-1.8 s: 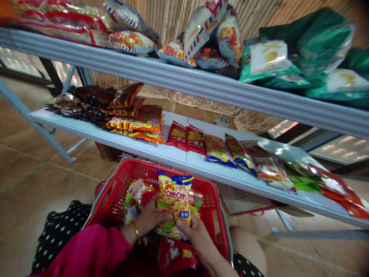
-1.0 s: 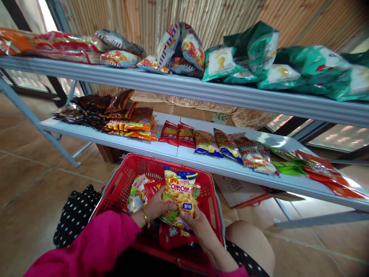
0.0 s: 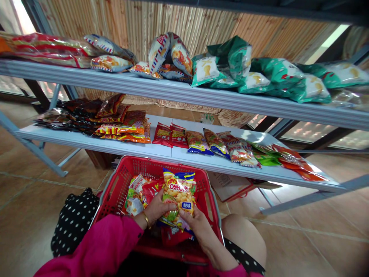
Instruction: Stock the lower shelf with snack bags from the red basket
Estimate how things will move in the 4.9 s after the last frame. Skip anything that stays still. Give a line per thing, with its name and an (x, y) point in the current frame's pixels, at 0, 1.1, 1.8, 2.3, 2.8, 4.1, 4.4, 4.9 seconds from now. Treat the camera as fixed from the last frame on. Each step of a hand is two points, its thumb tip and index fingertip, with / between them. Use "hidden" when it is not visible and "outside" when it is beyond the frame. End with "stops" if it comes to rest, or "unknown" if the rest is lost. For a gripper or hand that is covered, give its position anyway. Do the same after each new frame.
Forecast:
yellow and blue Mimi snack bag: (178, 198) (177, 189) (172, 191) (166, 180) (170, 178) (183, 167) (194, 151) (208, 135)
left hand: (176, 208)/(175, 189) (178, 196)/(176, 185) (170, 178)/(167, 175) (167, 167)/(162, 166) (157, 165)/(164, 166) (173, 181)/(174, 174) (185, 164)/(182, 157) (204, 140)/(200, 136)
right hand: (181, 210)/(179, 203) (182, 194)/(178, 191) (177, 195)/(173, 192) (183, 199)/(178, 193) (184, 197)/(180, 193) (194, 188)/(192, 185) (203, 170)/(202, 168) (217, 141)/(218, 141)

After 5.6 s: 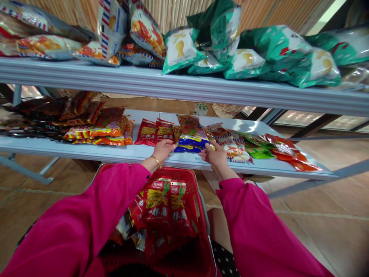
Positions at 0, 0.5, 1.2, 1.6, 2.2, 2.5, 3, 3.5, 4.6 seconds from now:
red onion-stick snack bag: (156, 202) (154, 206) (150, 204) (146, 211) (141, 199) (136, 206) (130, 223) (135, 223) (141, 181)
left hand: (177, 147)/(174, 144) (146, 196)/(144, 193) (146, 209)/(143, 209) (146, 214)/(143, 214) (139, 210)/(135, 199) (130, 194)/(135, 194) (131, 192)/(135, 185) (131, 191)/(135, 188) (143, 193)/(151, 186)
right hand: (206, 144)/(210, 141) (175, 187)/(178, 182) (163, 202)/(168, 198) (156, 209)/(159, 202) (154, 205)/(157, 198) (154, 204)/(156, 195) (154, 192)/(154, 188) (157, 187)/(159, 185) (149, 189)/(152, 180)

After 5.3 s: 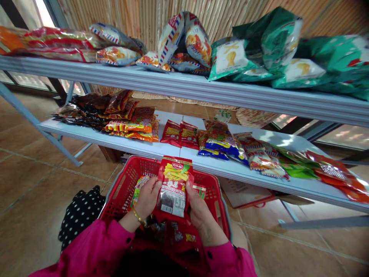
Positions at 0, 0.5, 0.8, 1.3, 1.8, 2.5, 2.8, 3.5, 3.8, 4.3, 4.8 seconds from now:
red onion-stick snack bag: (174, 189) (179, 196) (172, 200) (175, 200) (173, 196) (170, 181) stops
left hand: (160, 182)/(162, 186) (165, 185)/(164, 193) (161, 176)/(162, 184) (162, 179)/(168, 185) (169, 212)/(169, 194) (164, 200)/(163, 186) (163, 199)/(162, 188) (163, 197)/(162, 189) (162, 198)/(162, 189) (161, 196)/(160, 187) (160, 196)/(160, 188)

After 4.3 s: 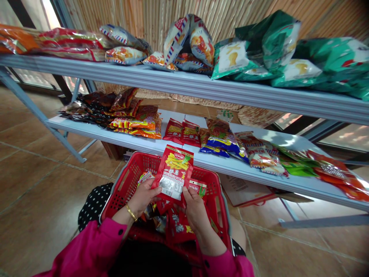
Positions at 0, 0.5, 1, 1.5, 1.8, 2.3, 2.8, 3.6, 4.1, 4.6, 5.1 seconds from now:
red onion-stick snack bag: (174, 174) (174, 173) (176, 167) (174, 132) (175, 128) stops
red onion-stick snack bag: (197, 192) (197, 192) (197, 192) (197, 192) (197, 192) (197, 192) (197, 192) (190, 194) (178, 193) (170, 194) (172, 197)
left hand: (164, 189)/(164, 181) (164, 188)/(163, 181) (168, 180)/(167, 173) (170, 142)/(166, 141) (173, 135)/(169, 135) (170, 132)/(169, 132) (169, 159)/(167, 159) (173, 196)/(170, 194) (173, 190)/(175, 195) (164, 189)/(164, 187) (163, 187)/(163, 184)
right hand: (183, 187)/(181, 188) (184, 187)/(182, 187) (181, 182)/(181, 181) (188, 185)/(187, 186) (187, 150)/(188, 147) (181, 138)/(181, 137) (181, 156)/(179, 156) (183, 202)/(186, 192) (172, 197)/(171, 188) (184, 186)/(186, 180) (184, 186)/(185, 188)

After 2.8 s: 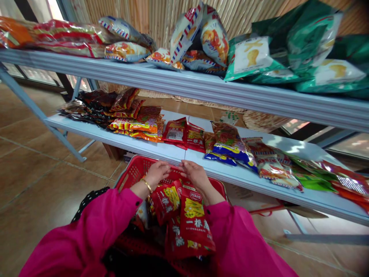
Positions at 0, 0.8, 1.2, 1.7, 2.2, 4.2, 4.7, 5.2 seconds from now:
red onion-stick snack bag: (193, 219) (193, 211) (181, 214) (171, 216) (175, 226) (170, 250) (174, 238) (171, 221)
left hand: (170, 166)/(168, 165) (174, 209)/(170, 205) (174, 202)/(176, 206) (164, 199)/(164, 196) (164, 199)/(164, 194) (159, 182)/(162, 185) (162, 189)/(162, 196) (159, 183)/(160, 190)
right hand: (184, 163)/(181, 162) (184, 213)/(188, 201) (173, 208)/(172, 197) (186, 198)/(189, 190) (187, 199)/(187, 200) (187, 192)/(185, 191) (191, 190)/(189, 190) (190, 192)/(186, 197)

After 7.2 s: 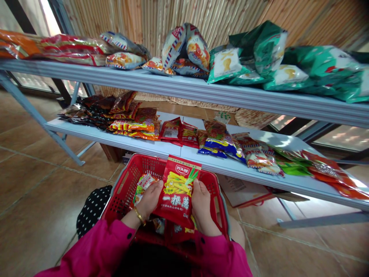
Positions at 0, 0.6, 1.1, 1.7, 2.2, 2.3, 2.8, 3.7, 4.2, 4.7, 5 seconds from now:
red onion-stick snack bag: (178, 191) (172, 178) (167, 171) (174, 180) (171, 184) (172, 185) (173, 185) (170, 199) (167, 203) (178, 189) (178, 181)
left hand: (164, 181)/(168, 188) (163, 180)/(163, 181) (160, 176)/(159, 177) (166, 183)/(166, 181) (170, 190)/(169, 179) (171, 191)/(169, 180) (171, 193)/(170, 181) (169, 188)/(169, 181) (159, 172)/(162, 175) (167, 189)/(171, 186) (169, 194)/(170, 183)
right hand: (194, 179)/(190, 183) (186, 183)/(181, 186) (180, 188)/(181, 192) (181, 186)/(180, 180) (179, 187)/(178, 181) (180, 185)/(179, 181) (183, 182)/(184, 183) (180, 183)/(178, 180) (179, 184)/(176, 183) (192, 176)/(190, 177) (189, 176)/(188, 177)

